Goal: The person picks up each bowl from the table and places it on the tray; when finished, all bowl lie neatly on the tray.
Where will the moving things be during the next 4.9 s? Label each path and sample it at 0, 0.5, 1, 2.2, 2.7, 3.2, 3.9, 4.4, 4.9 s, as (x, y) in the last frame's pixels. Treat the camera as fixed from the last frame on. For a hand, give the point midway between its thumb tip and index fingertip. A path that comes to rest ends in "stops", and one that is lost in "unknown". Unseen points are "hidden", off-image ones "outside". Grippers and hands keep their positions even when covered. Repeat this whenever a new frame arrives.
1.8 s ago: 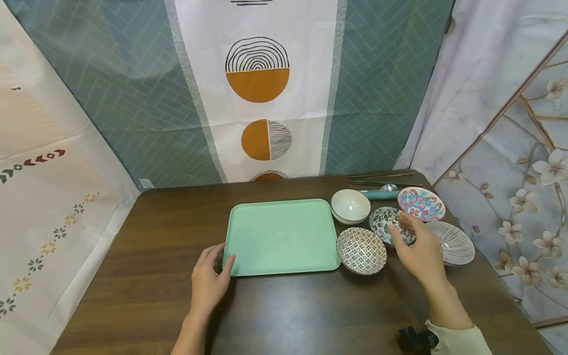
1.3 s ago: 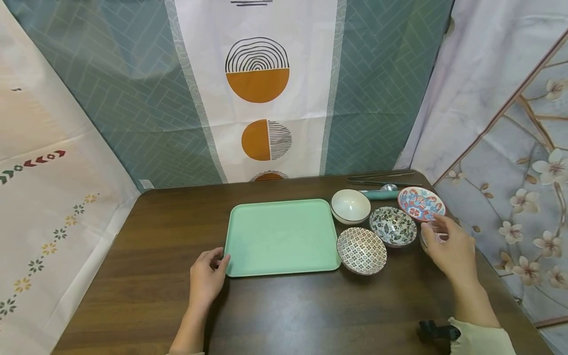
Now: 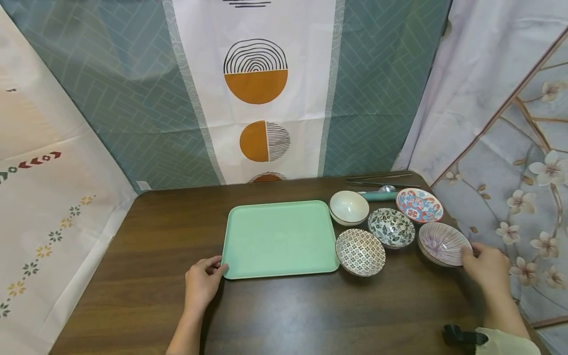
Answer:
purple striped bowl: (444, 245) (445, 244) (442, 232) (350, 212) (317, 212) (294, 215) (263, 215) (248, 214) (242, 209)
right hand: (469, 246) (470, 245) (466, 233) (365, 205) (333, 206) (309, 208) (278, 210) (261, 209) (261, 205)

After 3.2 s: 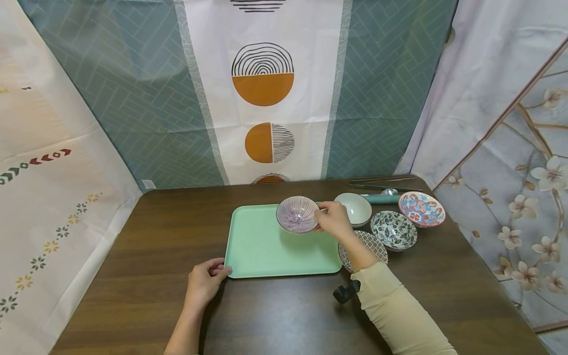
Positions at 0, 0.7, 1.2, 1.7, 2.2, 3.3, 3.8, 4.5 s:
purple striped bowl: (298, 215) (267, 215) (252, 214) (246, 209) stops
right hand: (312, 209) (281, 211) (265, 209) (265, 205) (276, 208) (328, 208) (359, 203) (409, 199)

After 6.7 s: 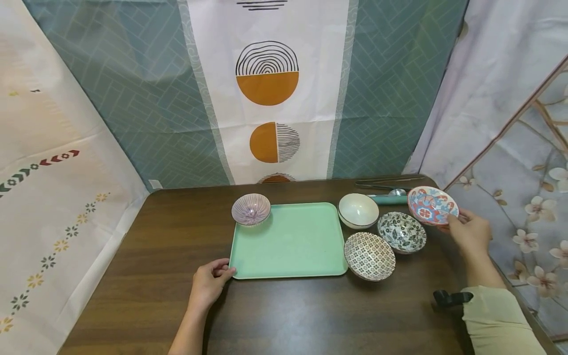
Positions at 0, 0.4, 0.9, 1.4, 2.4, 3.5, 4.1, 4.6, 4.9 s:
red and blue floral bowl: (433, 207) (422, 200) (391, 200) (360, 204) (305, 223) (261, 251) (249, 253) stops
right hand: (452, 212) (441, 203) (409, 199) (377, 199) (320, 214) (274, 240) (267, 245) (295, 236) (318, 228)

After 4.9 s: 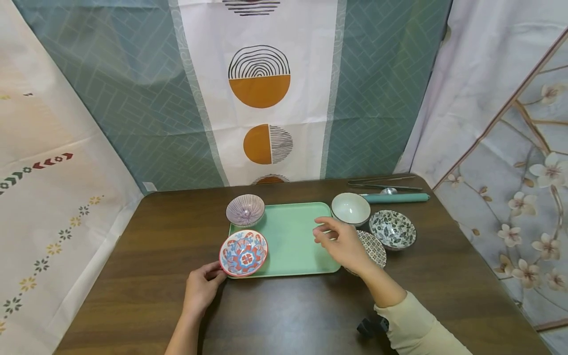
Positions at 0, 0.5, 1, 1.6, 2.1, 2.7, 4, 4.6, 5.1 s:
dark leaf-patterned bowl: (392, 230) (392, 230) (392, 230) (392, 230) (392, 230) (398, 219) (343, 210) (314, 216) (297, 222)
right hand: (311, 227) (355, 216) (390, 214) (406, 223) (409, 225) (417, 215) (357, 202) (327, 207) (312, 213)

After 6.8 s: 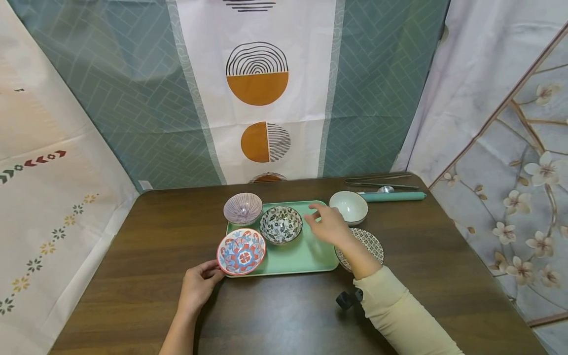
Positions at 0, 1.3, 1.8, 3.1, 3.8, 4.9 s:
plain white bowl: (349, 208) (349, 208) (348, 208) (335, 195) (315, 204) (314, 204)
right hand: (304, 211) (363, 197) (362, 202) (349, 190) (328, 197) (346, 203)

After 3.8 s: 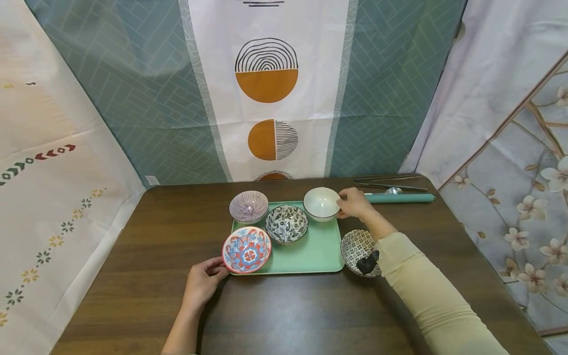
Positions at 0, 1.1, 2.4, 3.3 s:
right hand: (335, 197) (353, 204) (371, 234) (371, 236)

